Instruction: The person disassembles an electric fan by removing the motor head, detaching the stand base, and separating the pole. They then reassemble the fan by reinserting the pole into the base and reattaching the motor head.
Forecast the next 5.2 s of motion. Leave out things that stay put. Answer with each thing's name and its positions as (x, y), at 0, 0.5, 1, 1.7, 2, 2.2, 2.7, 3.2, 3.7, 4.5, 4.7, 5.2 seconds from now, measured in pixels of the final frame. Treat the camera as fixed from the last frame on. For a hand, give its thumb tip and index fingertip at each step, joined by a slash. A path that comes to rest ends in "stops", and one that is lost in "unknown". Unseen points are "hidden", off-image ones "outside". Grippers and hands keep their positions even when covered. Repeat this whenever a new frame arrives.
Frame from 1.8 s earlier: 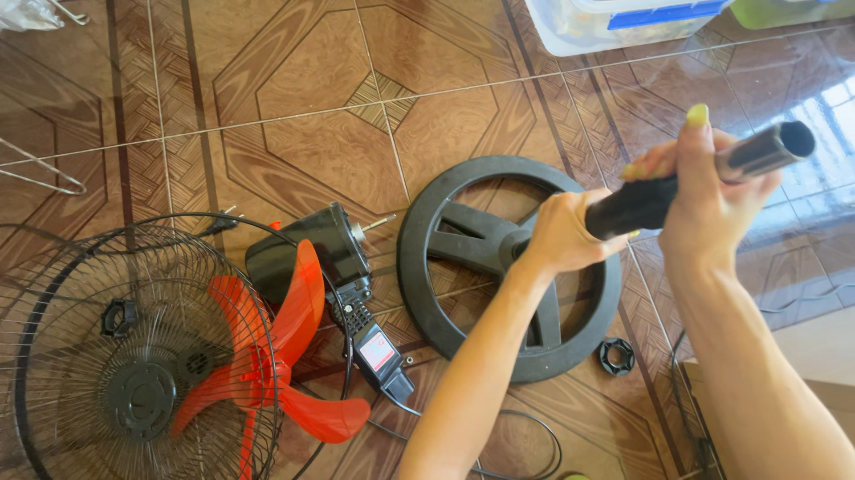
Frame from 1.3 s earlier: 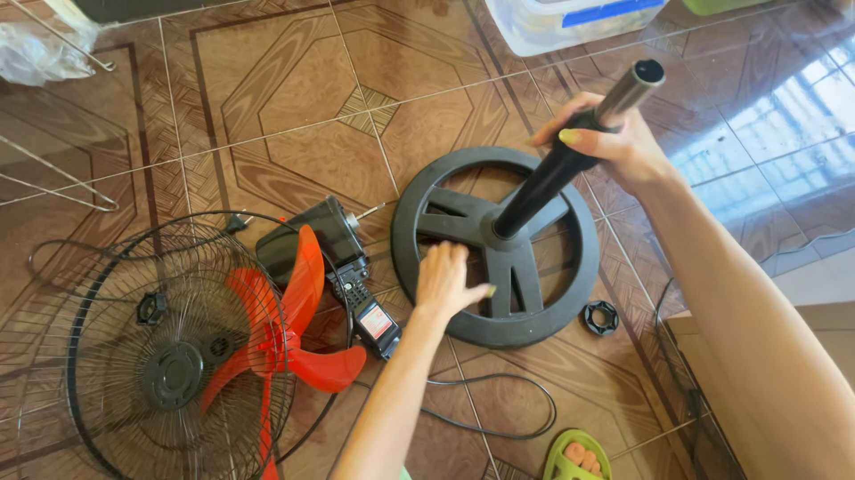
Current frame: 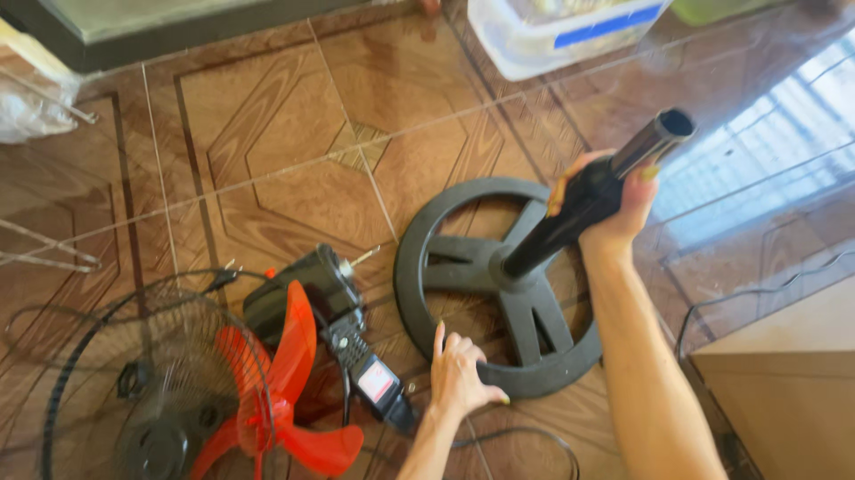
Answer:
black fan motor head with neck and cord: (334, 324) (334, 324) (334, 324) (334, 324) (331, 326) (343, 333) (394, 300) (401, 75) outside outside outside outside
black fan pole with chrome tube: (577, 213) (566, 224) (561, 234) (574, 254) (581, 254) (594, 261) (610, 264) (599, 255) stops
left hand: (505, 400)/(483, 369) (507, 400)/(484, 367) (515, 403)/(491, 370) (415, 395)/(356, 388) (391, 359)/(344, 372) (392, 353)/(369, 370) (441, 347)/(415, 348) (507, 231)/(470, 223) outside (563, 151)/(564, 133) (555, 110)/(552, 91) (561, 118)/(558, 110)
right hand: (659, 183)/(582, 178) (581, 194)/(576, 151) (591, 159)/(608, 175) (583, 182)/(608, 180) (579, 185)/(604, 184) (574, 192)/(605, 189) (584, 204)/(617, 191) (743, 143)/(680, 112) unknown

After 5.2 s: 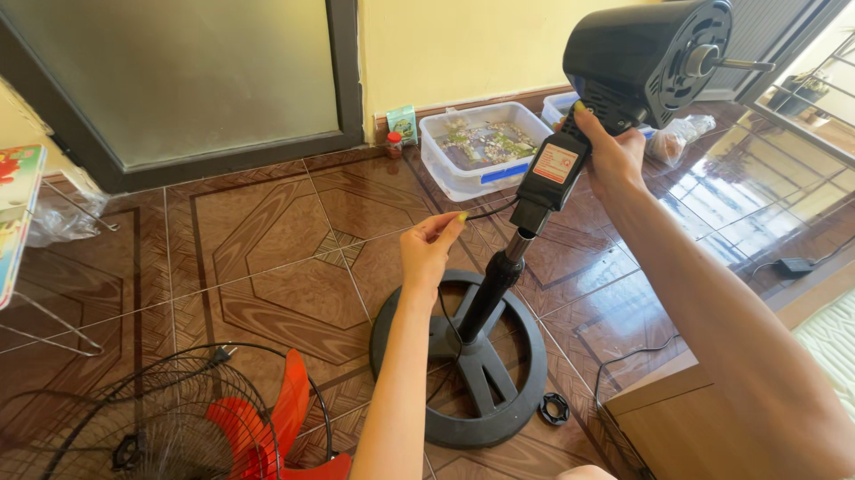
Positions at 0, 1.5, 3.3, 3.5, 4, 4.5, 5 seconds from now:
black fan motor head with neck and cord: (615, 104) (611, 118) (551, 197) (546, 198) (533, 201) (521, 203) (558, 160)
left hand: (463, 219)/(463, 216) (520, 269)/(505, 241) (526, 277)/(507, 256) (520, 273)/(507, 253) (515, 272)/(499, 252) (522, 272)/(500, 253) (516, 266)/(496, 250)
right hand: (581, 110)/(579, 112) (562, 137)/(568, 121) (548, 170)/(562, 174) unknown

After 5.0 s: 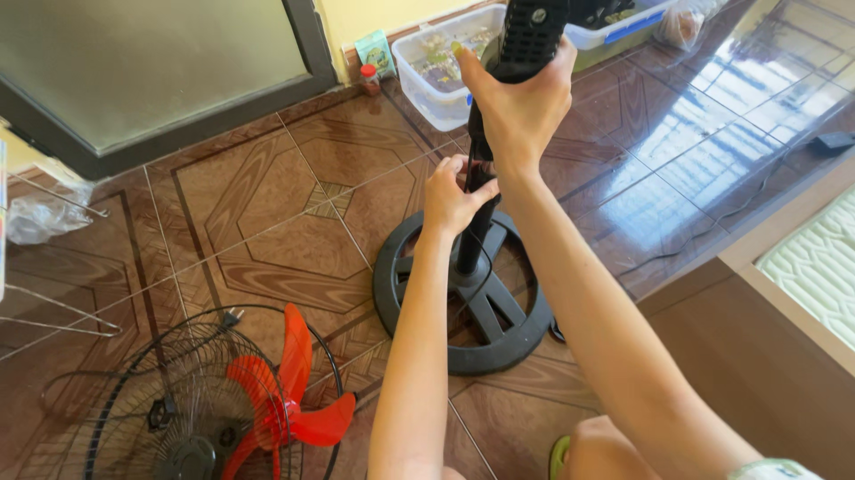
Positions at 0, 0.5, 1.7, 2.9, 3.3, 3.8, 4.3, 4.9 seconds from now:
black fan motor head with neck and cord: (526, 40) (552, 19) (526, 72) (515, 76) (516, 87) (555, 11) outside (577, 13)
black fan pole with chrome tube: (477, 220) (480, 225) (495, 223) (485, 226) (487, 225) (481, 235) (483, 211) (477, 219)
left hand: (503, 184)/(480, 170) (510, 189)/(490, 173) (518, 182)/(491, 171) (512, 184)/(483, 168) (510, 184)/(489, 170) (517, 182)/(485, 167) (531, 142)/(505, 111) (515, 201)/(511, 157)
right hand: (472, 51)/(529, 44) (501, 84)/(499, 62) (494, 67)/(521, 70) (488, 75)/(511, 62) (508, 95)/(497, 59) (492, 64)/(520, 44) (509, 46)/(517, 41) (519, 37)/(532, 38)

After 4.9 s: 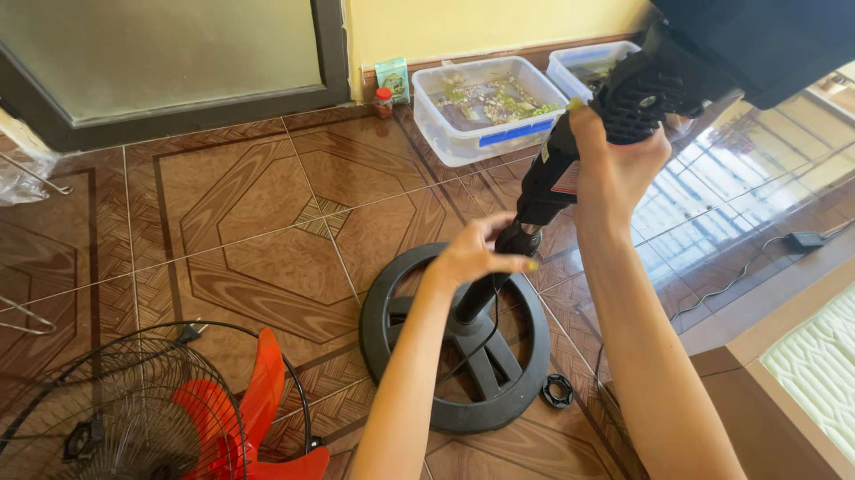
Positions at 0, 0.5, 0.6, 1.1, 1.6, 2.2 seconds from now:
black fan motor head with neck and cord: (648, 91) (625, 78) (627, 80) (624, 84) (622, 104) (626, 107)
left hand: (532, 263)/(531, 216) (537, 266)/(528, 228) (539, 263)/(523, 222) (540, 261)/(517, 222) (537, 254)/(528, 224) (551, 242)/(536, 213)
right hand: (581, 102)/(592, 105) (610, 132)/(582, 116) (611, 128)/(578, 112) (595, 121)/(571, 109) (538, 160)/(569, 139) (547, 133)/(593, 129)

